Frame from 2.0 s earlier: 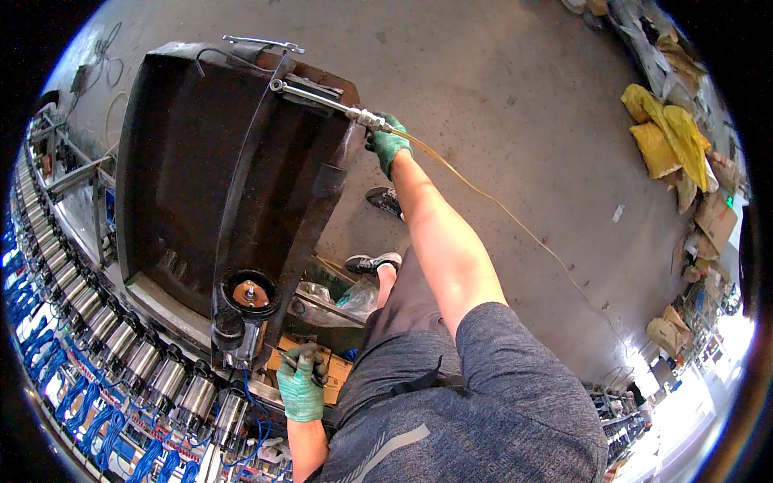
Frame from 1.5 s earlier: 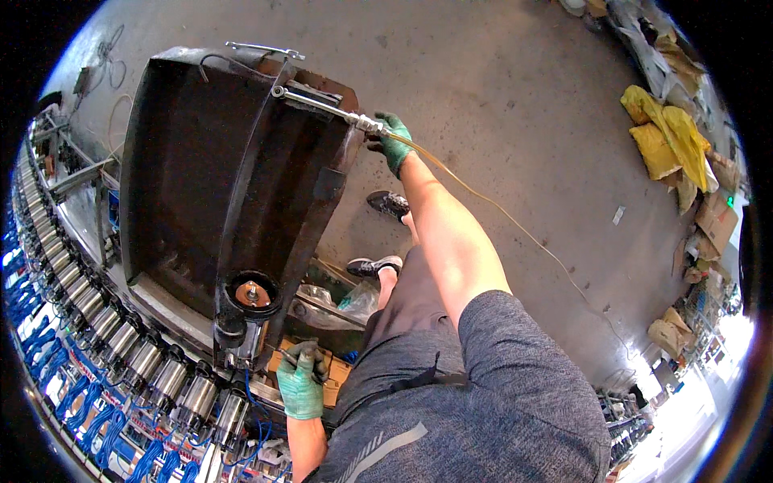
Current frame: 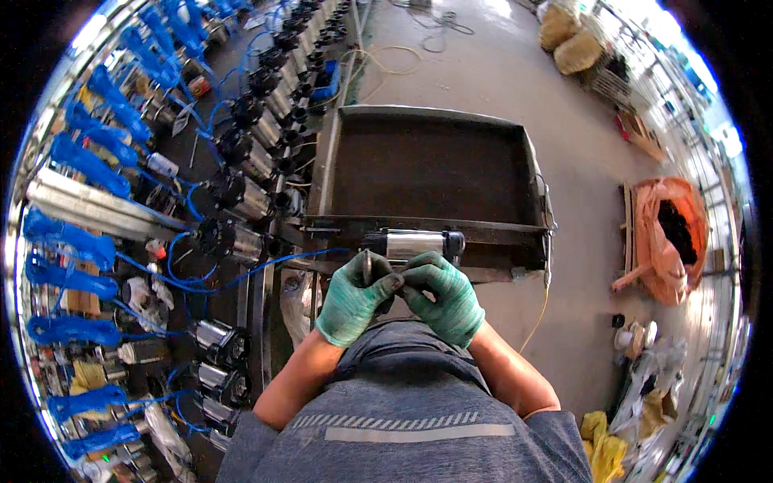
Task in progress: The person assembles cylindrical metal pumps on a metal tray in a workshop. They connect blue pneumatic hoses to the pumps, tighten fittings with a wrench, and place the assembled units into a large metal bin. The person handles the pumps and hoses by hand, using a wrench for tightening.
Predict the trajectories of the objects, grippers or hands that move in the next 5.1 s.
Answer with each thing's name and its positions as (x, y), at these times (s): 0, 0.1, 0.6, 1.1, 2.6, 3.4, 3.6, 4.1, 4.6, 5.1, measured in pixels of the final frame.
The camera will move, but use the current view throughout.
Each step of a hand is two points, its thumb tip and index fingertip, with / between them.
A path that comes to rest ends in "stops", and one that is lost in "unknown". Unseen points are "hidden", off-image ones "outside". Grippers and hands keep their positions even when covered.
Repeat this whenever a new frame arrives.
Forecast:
steel pump with black end caps: (414, 246) (414, 246) (414, 246) (414, 246) (414, 246) (414, 246) (414, 246) (414, 246) (396, 249) (392, 252)
T-handled metal fitting: (367, 268) (364, 272) (366, 286) (370, 293) (381, 337) (359, 291) (372, 280) (444, 267) (473, 261) (461, 257)
left hand: (401, 280)/(391, 274) (396, 282)/(389, 277) (385, 295)/(385, 284) (385, 305)/(389, 295) (387, 351)/(399, 349) (380, 303)/(394, 314) (388, 286)/(402, 304) (440, 251)/(459, 255) (376, 254)/(353, 242) (375, 258)/(350, 244)
right hand: (407, 294)/(405, 279) (404, 291)/(402, 280) (381, 278)/(375, 268) (383, 290)/(375, 276) (402, 327)/(384, 320) (417, 266)/(408, 291) (424, 274)/(417, 280) (458, 291)/(459, 270) (489, 263)/(485, 256) (469, 257)/(467, 250)

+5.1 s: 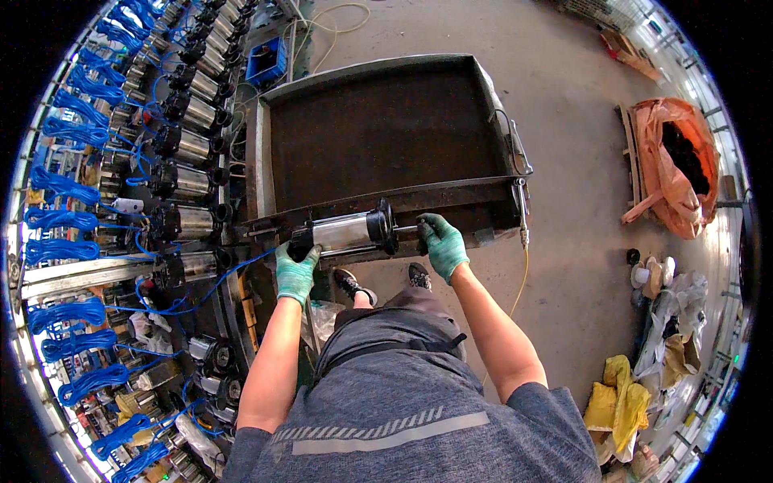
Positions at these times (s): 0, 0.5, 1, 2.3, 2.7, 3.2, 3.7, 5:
steel pump with black end caps: (343, 233) (343, 233) (342, 233) (355, 227) (360, 222) (363, 221) (361, 222) (342, 229)
left hand: (318, 248)/(293, 238) (318, 248)/(296, 240) (317, 248)/(293, 239) (330, 242)/(304, 236) (333, 240)/(304, 235) (334, 236)/(307, 229) (334, 238)/(307, 232) (319, 246)/(299, 239)
right hand: (420, 228)/(417, 219) (421, 221)/(421, 223) (418, 218)/(415, 223) (431, 211)/(430, 205) (434, 209)/(433, 224) (434, 210)/(428, 210) (430, 224)/(427, 216) (421, 235)/(416, 214)

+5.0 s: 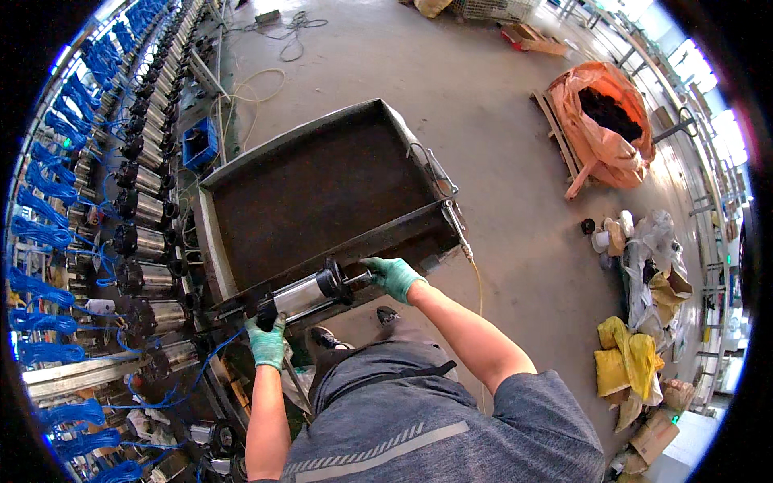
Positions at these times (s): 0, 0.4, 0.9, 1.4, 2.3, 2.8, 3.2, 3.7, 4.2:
air ratchet wrench with yellow hose: (457, 228) (458, 226) (443, 247) (405, 293) (409, 291) (458, 231) (445, 225) stops
left hand: (284, 314)/(264, 313) (283, 316)/(262, 313) (285, 317)/(263, 315) (285, 316)/(264, 313) (286, 316)/(262, 310) (285, 316)/(264, 314) (282, 315)/(263, 312) (227, 323)/(229, 311) (233, 323)/(233, 315)
right hand: (371, 279)/(362, 262) (459, 241)/(474, 234) (417, 229)/(419, 228) (390, 255)/(385, 261) (392, 261)/(391, 259) (456, 209)/(460, 210) (419, 207)/(427, 200) (322, 267)/(326, 263) (327, 265)/(332, 261)

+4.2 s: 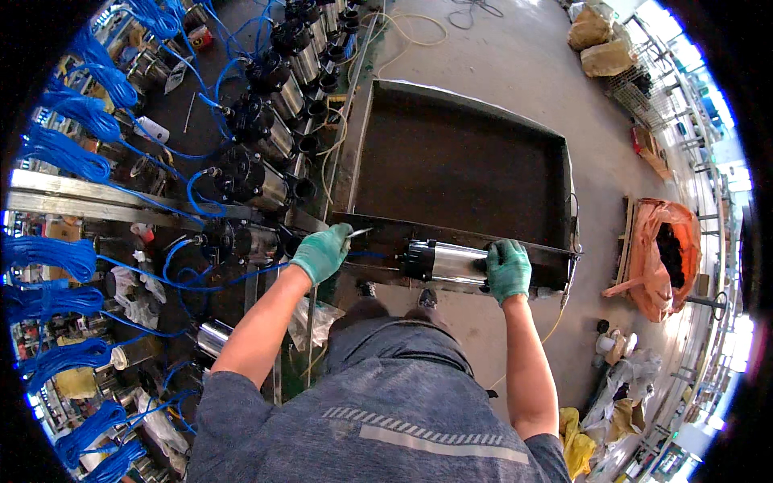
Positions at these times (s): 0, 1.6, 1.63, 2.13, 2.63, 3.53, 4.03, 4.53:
T-handled metal fitting: (356, 233) (377, 252) (378, 253) (378, 254) (385, 254) (376, 254) stops
left hand: (344, 239)/(347, 231) (362, 255)/(367, 237) (363, 255)/(370, 238) (369, 262)/(368, 251) (371, 255)/(376, 244) (361, 257)/(364, 251) (367, 257)/(371, 241) (367, 228)/(368, 250)

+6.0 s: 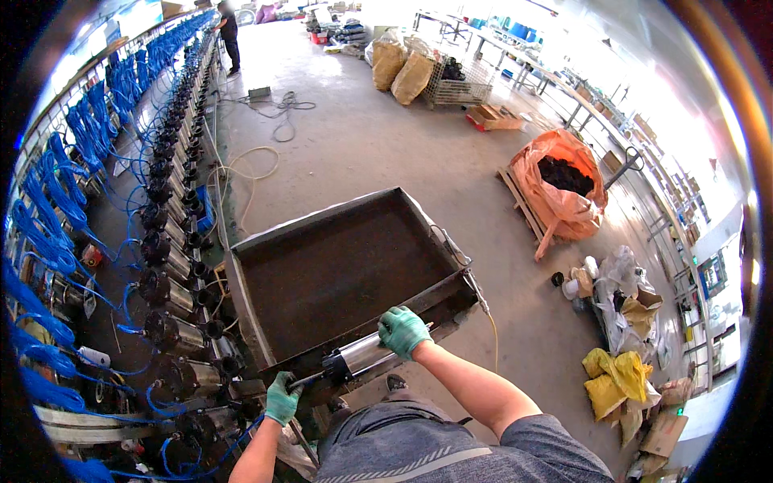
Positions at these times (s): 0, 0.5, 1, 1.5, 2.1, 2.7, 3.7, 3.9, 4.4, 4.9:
air ratchet wrench with yellow hose: (476, 290) (476, 290) (476, 290) (476, 290) (468, 290) (348, 360) (292, 415) (288, 415) (285, 416) (267, 409)
left hand: (301, 386)/(295, 379) (300, 386)/(292, 382) (299, 381)/(298, 382) (288, 382)/(285, 376) (313, 393)/(302, 385) (302, 344)/(305, 340) (276, 383)/(283, 387) (277, 382)/(285, 387) (282, 381)/(288, 386) (254, 377)/(261, 381)
right hand: (383, 325)/(387, 324) (384, 325)/(388, 324) (383, 324)/(388, 325) (384, 324)/(386, 314) (462, 300)/(463, 304) (428, 366)/(422, 356) (407, 348)/(396, 323) (407, 348)/(397, 324) (408, 349)/(397, 324) (422, 346)/(406, 318)

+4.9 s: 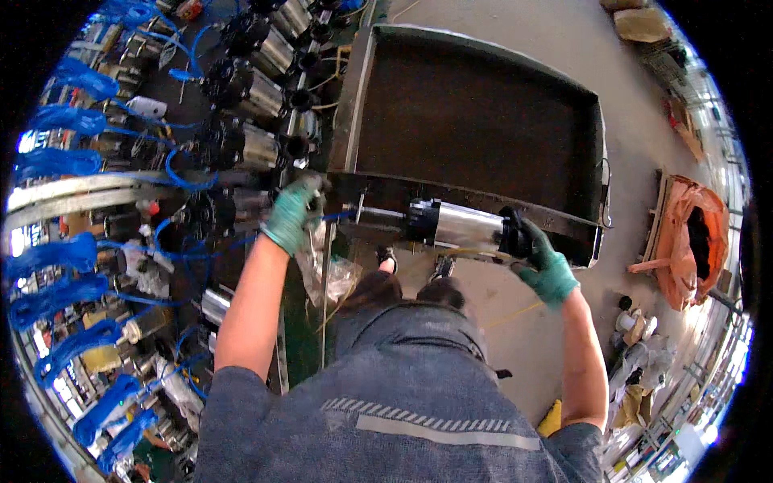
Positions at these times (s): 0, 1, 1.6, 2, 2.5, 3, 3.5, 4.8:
steel pump with black end caps: (467, 228) (469, 230) (469, 230) (463, 229) (535, 175) (495, 158) (475, 151) (473, 152)
air ratchet wrench with yellow hose: (308, 223) (595, 266) (595, 261) (594, 258) (594, 258) hidden hidden hidden
T-handled metal fitting: (377, 211) (377, 211) (377, 211) (377, 211) (448, 142) (428, 140) (417, 140) (417, 137)
blue pump cable: (248, 239) (248, 239) (248, 239) (273, 238) (341, 200) (356, 166) (356, 167) (336, 170)
left hand: (316, 175)/(323, 183) (549, 269)/(548, 265) (330, 236)/(318, 218) (313, 232)/(318, 213) (363, 199)/(362, 185) (390, 153)/(383, 155) (389, 152)/(380, 159) (374, 150)/(361, 156)
right hand: (519, 267)/(528, 226) (585, 285)/(588, 286) (572, 249)/(577, 236) (512, 236)/(510, 226) (581, 175)/(579, 169) (526, 158)/(530, 147) (506, 153)/(509, 139) (572, 186)/(573, 197)

